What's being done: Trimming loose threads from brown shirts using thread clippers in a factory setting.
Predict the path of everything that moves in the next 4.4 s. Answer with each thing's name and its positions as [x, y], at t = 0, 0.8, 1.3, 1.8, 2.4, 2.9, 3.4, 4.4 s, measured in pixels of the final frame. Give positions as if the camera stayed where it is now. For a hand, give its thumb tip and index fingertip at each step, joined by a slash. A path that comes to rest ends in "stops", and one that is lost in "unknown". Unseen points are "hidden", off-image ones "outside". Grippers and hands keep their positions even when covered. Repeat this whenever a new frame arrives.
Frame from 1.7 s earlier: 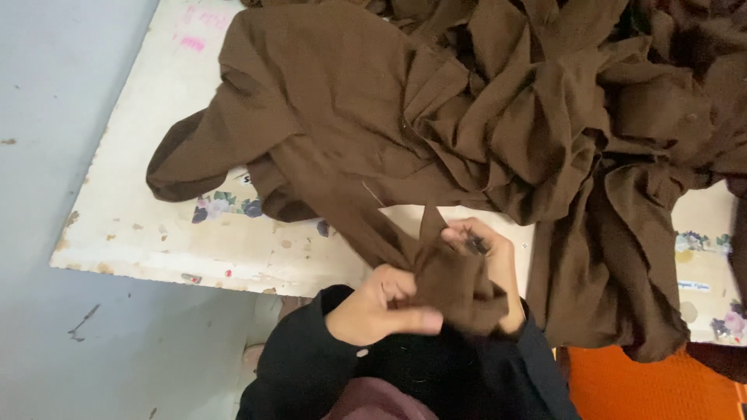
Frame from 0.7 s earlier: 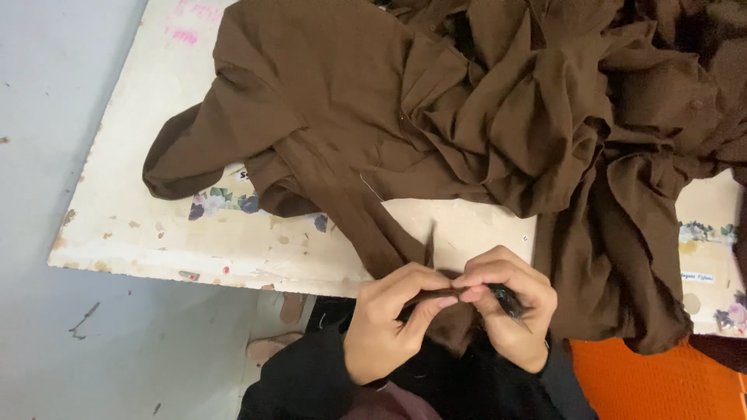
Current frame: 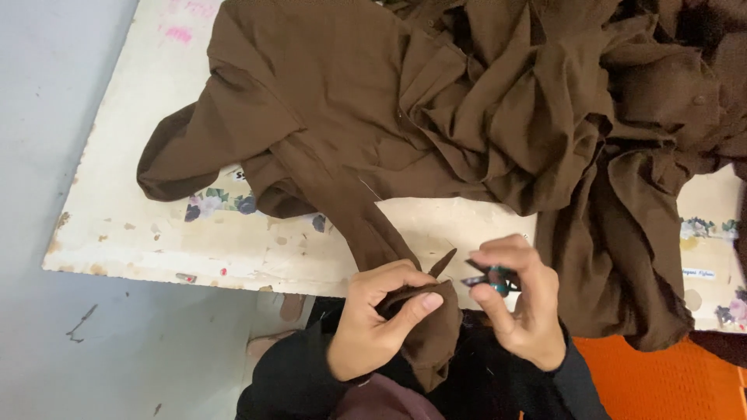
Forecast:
black and teal thread clippers: [493, 279] [487, 293] [477, 286] [481, 285] [485, 287] [544, 304] [487, 306] [499, 300]
left hand: [438, 293]/[439, 297] [436, 290]/[443, 284] [437, 291]/[439, 293] [435, 291]/[440, 293] [439, 294]/[442, 293] [431, 293]/[432, 293] [435, 307]/[425, 324] [432, 309]/[411, 331]
right hand: [475, 289]/[475, 258] [473, 299]/[453, 280] [458, 298]/[460, 278] [466, 287]/[459, 282] [472, 295]/[476, 271] [518, 318]/[513, 301] [463, 306]/[466, 294] [481, 294]/[488, 282]

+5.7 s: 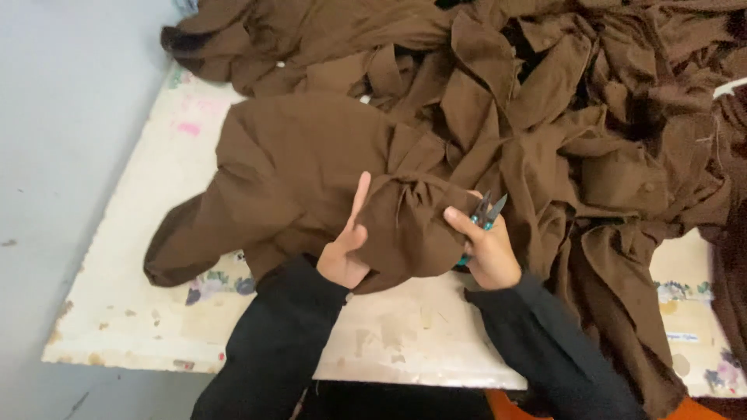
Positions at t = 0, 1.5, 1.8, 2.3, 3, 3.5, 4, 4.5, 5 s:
black and teal thread clippers: [482, 222] [442, 264] [456, 254] [452, 247] [454, 247] [456, 251] [466, 256] [452, 259] [473, 240]
left hand: [371, 225]/[368, 173] [388, 242]/[400, 245] [415, 253]/[407, 240] [409, 236]/[411, 245] [420, 244]/[425, 240] [434, 264]/[424, 252] [422, 250]/[418, 250] [445, 276]/[428, 253] [389, 229]/[387, 210]
right hand: [443, 198]/[455, 192] [408, 250]/[419, 246] [430, 239]/[424, 235] [417, 233]/[418, 231] [419, 240]/[416, 240] [426, 262]/[426, 260] [421, 256]/[423, 256] [422, 257]/[435, 248] [442, 250]/[452, 191]

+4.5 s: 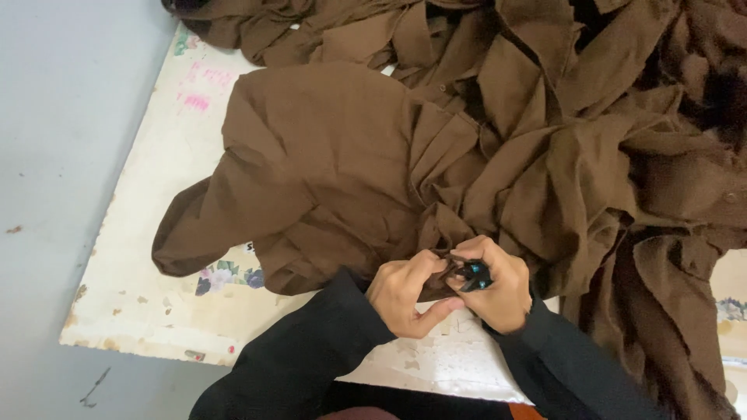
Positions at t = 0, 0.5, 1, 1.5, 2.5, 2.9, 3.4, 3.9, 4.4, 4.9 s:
brown shirt: [353, 187] [351, 184] [353, 184] [348, 187] [378, 238] [368, 201] [338, 185] [338, 183] [351, 192] [342, 181]
black and teal thread clippers: [474, 274] [500, 257] [537, 273] [540, 250] outside outside [483, 217] [529, 196] [611, 126] [512, 238]
left hand: [465, 297]/[448, 268] [405, 237]/[404, 215] [421, 254]/[425, 258] [392, 262]/[406, 283] [235, 193]/[242, 201] [211, 119]/[183, 99] [424, 274]/[420, 238] [448, 199]/[451, 205] [419, 254]/[430, 211] [431, 230]/[416, 184]
right hand: [441, 269]/[456, 259] [464, 267]/[479, 196] [490, 299]/[491, 294] [503, 238]/[487, 242] outside [743, 102]/outside [491, 227]/[473, 206] [505, 160]/[493, 161] [571, 109]/[602, 86] [491, 205]/[463, 212]

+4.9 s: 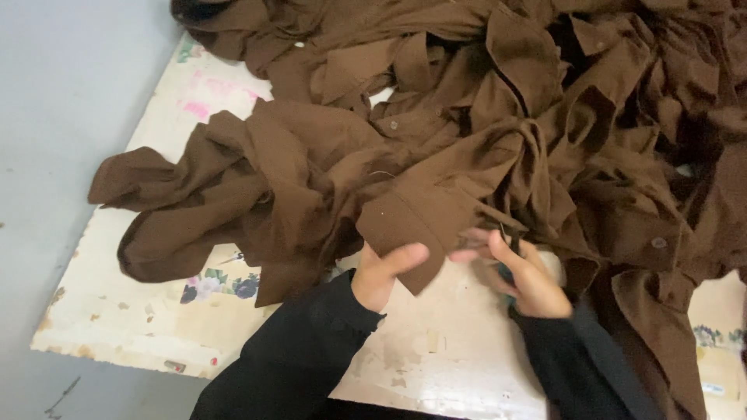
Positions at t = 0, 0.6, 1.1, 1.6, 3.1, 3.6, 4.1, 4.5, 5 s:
brown shirt: [344, 196] [354, 197] [353, 197] [355, 197] [354, 203] [356, 206] [352, 203] [358, 207] [358, 209]
black and teal thread clippers: [508, 259] [529, 256] [507, 273] [528, 281] [491, 347] [491, 337] [498, 298] [520, 301] [514, 299]
left hand: [430, 248]/[416, 203] [447, 253]/[456, 230] [433, 246]/[436, 217] [434, 257]/[437, 224] [472, 290]/[472, 280] [446, 263]/[450, 238] [429, 249]/[433, 223] [464, 277]/[477, 265] [454, 263]/[463, 241]
right hand: [489, 226]/[460, 232] [484, 287]/[519, 215] [491, 276]/[503, 258] [504, 275]/[514, 258] [490, 314]/[469, 300] [481, 306]/[467, 295] [469, 299]/[497, 274] [489, 286]/[486, 296] [493, 304]/[527, 298]

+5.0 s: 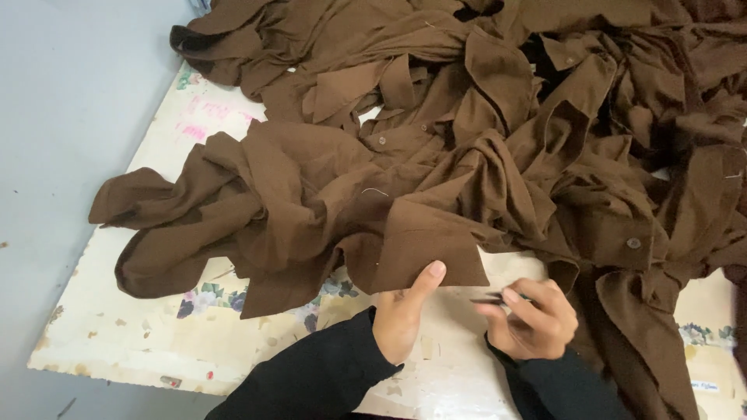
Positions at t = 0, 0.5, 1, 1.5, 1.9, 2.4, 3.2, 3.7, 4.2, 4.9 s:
brown shirt: [344, 216] [341, 216] [341, 217] [341, 215] [344, 214] [344, 215] [336, 217] [328, 210] [375, 211] [370, 215]
black and teal thread clippers: [497, 300] [485, 294] [488, 287] [497, 286] [488, 290] [510, 293] [522, 260] [494, 203] [547, 256] [561, 221]
left hand: [436, 264]/[445, 244] [441, 271]/[451, 261] [431, 264]/[438, 252] [427, 256]/[430, 236] [436, 261]/[438, 241] [471, 282]/[464, 254] [409, 301]/[398, 281] [360, 226]/[362, 190] [494, 244]/[510, 206] [430, 259]/[429, 250]
right hand: [478, 306]/[509, 298] [465, 296]/[485, 288] [471, 292]/[489, 281] [481, 285]/[492, 275] [473, 288]/[480, 280] [472, 292]/[522, 257] [488, 238]/[486, 198] [473, 199]/[481, 193] [535, 211]/[530, 205] [532, 228]/[566, 199]

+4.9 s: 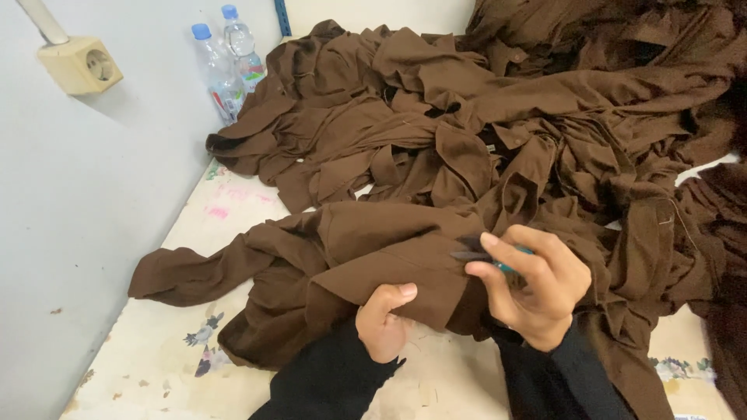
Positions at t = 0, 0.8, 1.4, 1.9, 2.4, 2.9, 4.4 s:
brown shirt: [362, 268] [362, 269] [357, 252] [357, 261] [354, 252] [359, 251] [349, 257]
black and teal thread clippers: [488, 253] [476, 259] [515, 352] [476, 301] [527, 280] [475, 259] [482, 260]
left hand: [413, 302]/[412, 295] [417, 303]/[418, 299] [405, 263]/[400, 241] [454, 294]/[460, 250] [356, 245]/[362, 220] [359, 253]/[363, 230] [399, 265]/[415, 242]
right hand: [471, 260]/[487, 237] [462, 271]/[473, 249] [479, 336]/[487, 336] [440, 265]/[442, 257] [487, 286]/[506, 256] [460, 266]/[469, 250] [440, 243]/[443, 223]

